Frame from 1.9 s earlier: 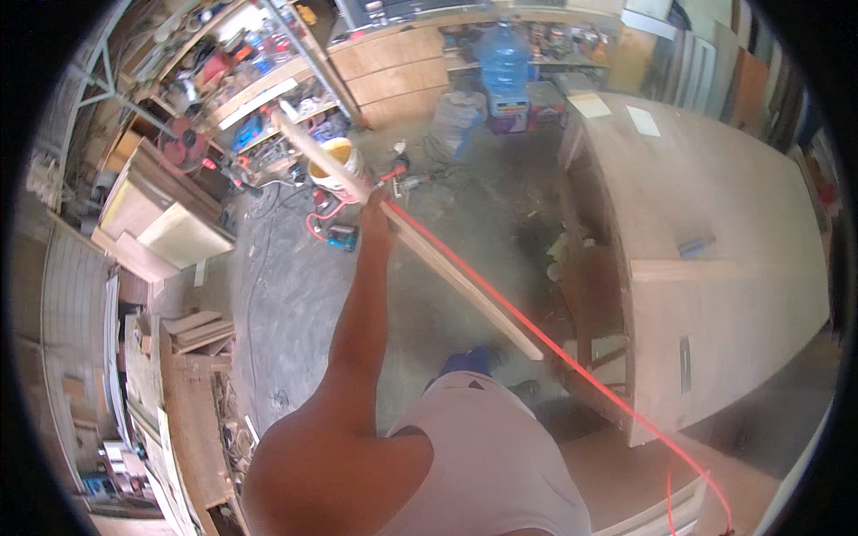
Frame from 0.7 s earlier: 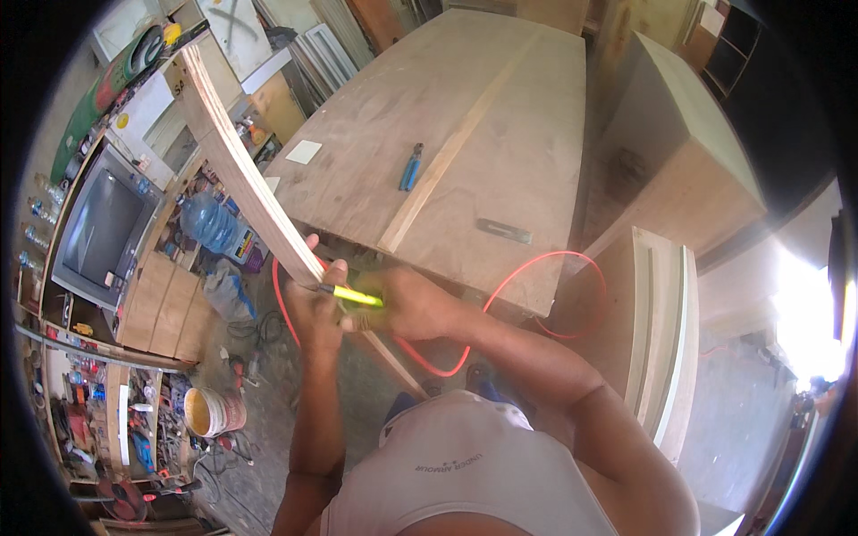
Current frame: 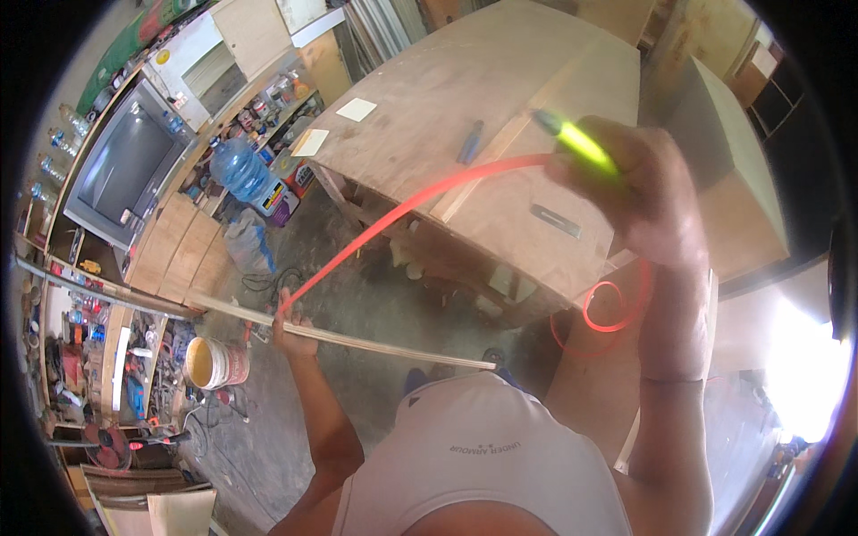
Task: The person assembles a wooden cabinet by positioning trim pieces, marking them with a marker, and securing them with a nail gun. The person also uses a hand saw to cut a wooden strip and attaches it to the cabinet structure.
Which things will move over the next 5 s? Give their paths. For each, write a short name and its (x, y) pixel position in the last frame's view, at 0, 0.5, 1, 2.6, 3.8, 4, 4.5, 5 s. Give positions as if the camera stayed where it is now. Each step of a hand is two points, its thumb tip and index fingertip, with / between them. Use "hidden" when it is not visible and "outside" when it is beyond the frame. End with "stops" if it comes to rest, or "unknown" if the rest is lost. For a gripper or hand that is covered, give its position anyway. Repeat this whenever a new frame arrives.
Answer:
long wooden strip with one white face: (315, 334) (337, 347) (317, 238) (405, 26) (491, 138) (492, 145) (576, 94) (642, 298)
orange air hose: (436, 189) (517, 279) (404, 373) outside (469, 253) (488, 264) (483, 339) (483, 339)
neon yellow marker: (579, 142) (733, 262) (602, 257) (600, 34) (614, 362) (585, 407) (637, 456) (639, 449)
blue nail gun: hidden (378, 334) (459, 280) hidden (552, 151) (547, 132) stops
shorter plywood trim strip with white face: (672, 350) (672, 350) (672, 350) (672, 350) (672, 350) (672, 350) (672, 350) (685, 373)
left hand: (274, 315)/(280, 293) (275, 315)/(286, 312) (289, 184)/(352, 141) unknown
right hand: (552, 165)/(576, 162) (715, 265)/(716, 278) (586, 269)/(581, 266) (582, 34)/(588, 55) (604, 348)/(596, 353) (579, 398)/(576, 404) (624, 449)/(635, 455) (633, 451)/(633, 456)

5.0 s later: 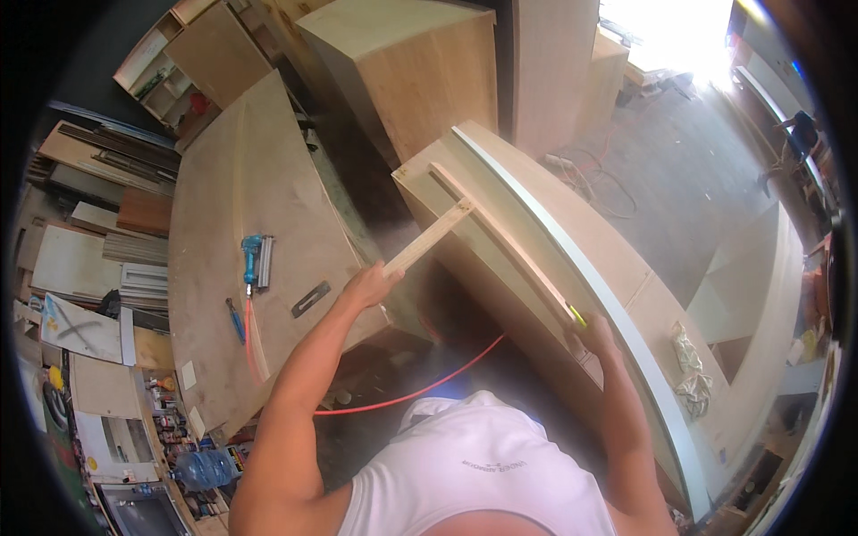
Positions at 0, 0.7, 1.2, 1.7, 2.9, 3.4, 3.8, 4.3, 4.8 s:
long wooden strip with one white face: (391, 271) (429, 233) (408, 240) stops
neon yellow marker: (576, 316) (598, 330) (575, 354) (572, 359) (596, 319) (473, 230) (464, 214) (470, 219) (529, 273)
shorter plywood trim strip with white face: (507, 241) (528, 223) (506, 240) (500, 239) (508, 225) (504, 240) (504, 234) (505, 229) (486, 209)
left hand: (401, 273)/(381, 271) (432, 247)/(416, 247) (459, 202)/(473, 187) (454, 204)/(467, 202) (454, 204)/(466, 206) (454, 205)/(465, 206) (455, 207)/(465, 207) (456, 208)/(466, 207) (460, 206)/(476, 196)
right hand: (571, 326)/(580, 325) (583, 346)/(588, 344) (563, 370)/(569, 367) (558, 375)/(564, 373) (592, 338)/(592, 336) (476, 243)/(479, 239) (460, 226)/(464, 226) (463, 232)/(469, 230) (525, 287)/(536, 283)

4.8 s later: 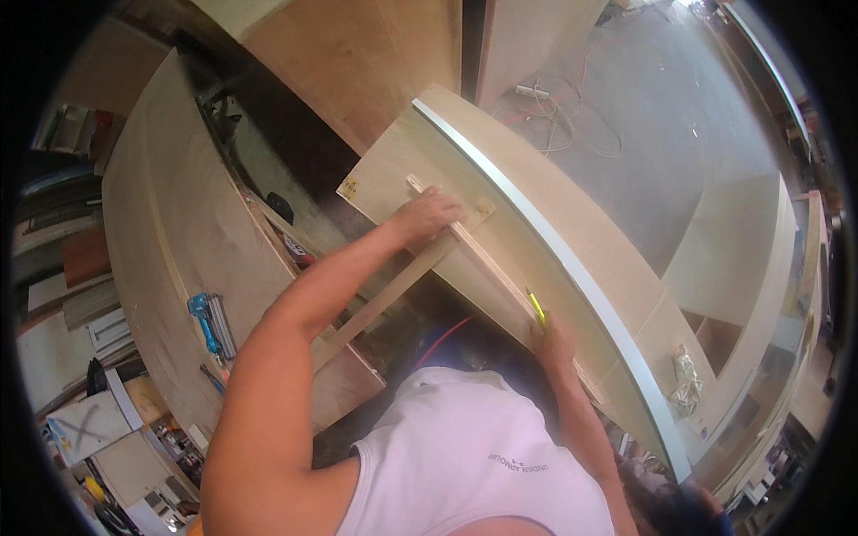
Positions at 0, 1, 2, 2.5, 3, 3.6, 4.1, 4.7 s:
long wooden strip with one white face: (389, 297) (363, 447) (365, 532) outside (283, 527) (240, 457) (270, 471) (290, 469)
orange air hose: (440, 342) (440, 342) (440, 342) (287, 472) (270, 452) (275, 463) (399, 312) (454, 314)
neon yellow marker: (538, 308) (580, 256) hidden hidden hidden hidden hidden hidden
shorter plywood trim strip with white face: (493, 271) (538, 359) stops
left hand: (441, 223)/(462, 208) (380, 428)/(364, 411) (387, 535)/(376, 530) outside (303, 535)/(298, 532) (248, 474)/(235, 462) (269, 464)/(266, 454) outside
right hand: (533, 323)/(544, 315) (581, 273)/(585, 272) (365, 449)/(365, 428) (306, 471)/(308, 448) (273, 452)/(276, 453) (264, 455)/(269, 455) (383, 377)/(387, 372) (456, 385)/(464, 376)

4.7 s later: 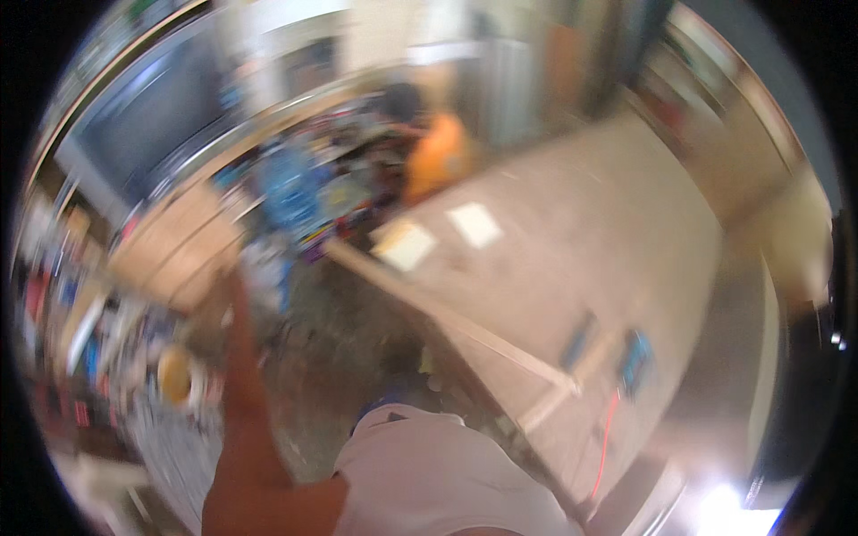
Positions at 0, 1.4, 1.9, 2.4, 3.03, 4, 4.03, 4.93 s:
long wooden strip with one white face: (456, 322) (488, 392) (518, 443) (499, 409) (512, 425) (468, 426) (466, 430) (498, 388)
orange air hose: (601, 469) (605, 466) (584, 502) stops
left hand: (243, 272)/(232, 266) (493, 408)/(508, 393) (523, 451)/(537, 438) (519, 403)/(528, 376) (507, 372)/(520, 348) (451, 423)/(474, 419) (453, 426)/(476, 421) (456, 303)/(436, 273)
right hand: (593, 487)/(593, 489) (619, 469)/(623, 467) (592, 499)/(616, 500) (562, 499)/(568, 498) (572, 495)/(573, 501) (567, 520)/(565, 521) (568, 520)/(567, 522) outside/(521, 532)

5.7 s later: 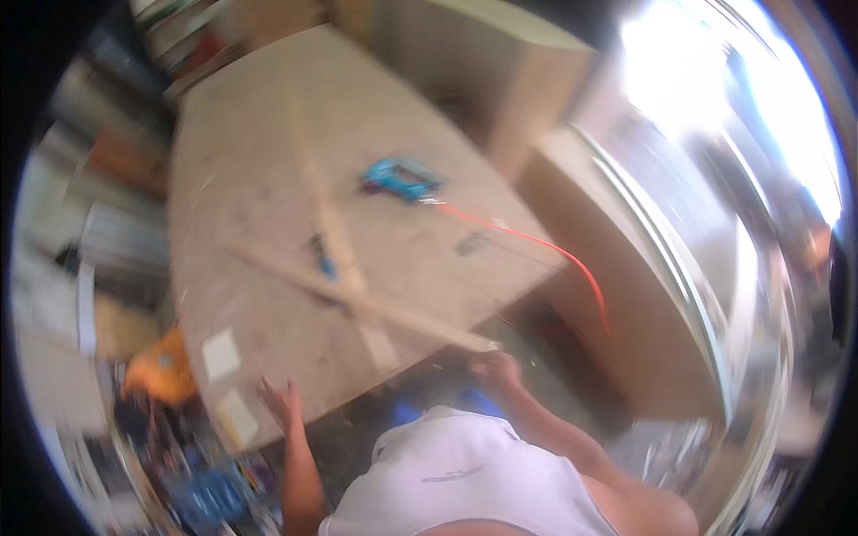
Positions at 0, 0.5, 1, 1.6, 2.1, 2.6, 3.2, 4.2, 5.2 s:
left hand: (290, 384)/(261, 381) (368, 354)/(350, 331) (519, 438)/(522, 433) (592, 483)/(593, 480) unknown
right hand: (489, 356)/(479, 358) (492, 437)/(493, 428) outside outside (634, 524)/(631, 523) outside outside (729, 474)/(727, 474) (758, 441)/(756, 441)

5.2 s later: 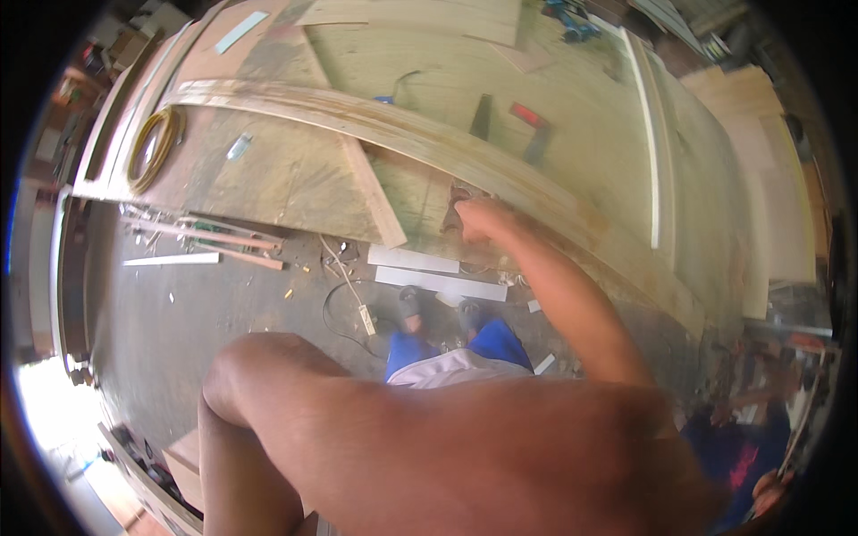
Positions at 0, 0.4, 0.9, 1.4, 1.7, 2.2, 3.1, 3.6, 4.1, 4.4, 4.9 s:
hand saw: (472, 167) (617, 197) outside outside outside (559, 520) outside outside outside outside outside
left hand: (579, 451)/(636, 406) (698, 332)/(707, 291) (596, 293)/(593, 291) (646, 444)/(648, 440) (636, 463)/(636, 460) (650, 499)/(649, 494) (662, 487)/(662, 486) outside outside outside outside
right hand: (478, 230)/(469, 219) (567, 281)/(565, 266) (652, 478)/(655, 471) outside outside (528, 496)/(521, 492) outside outside outside outside outside

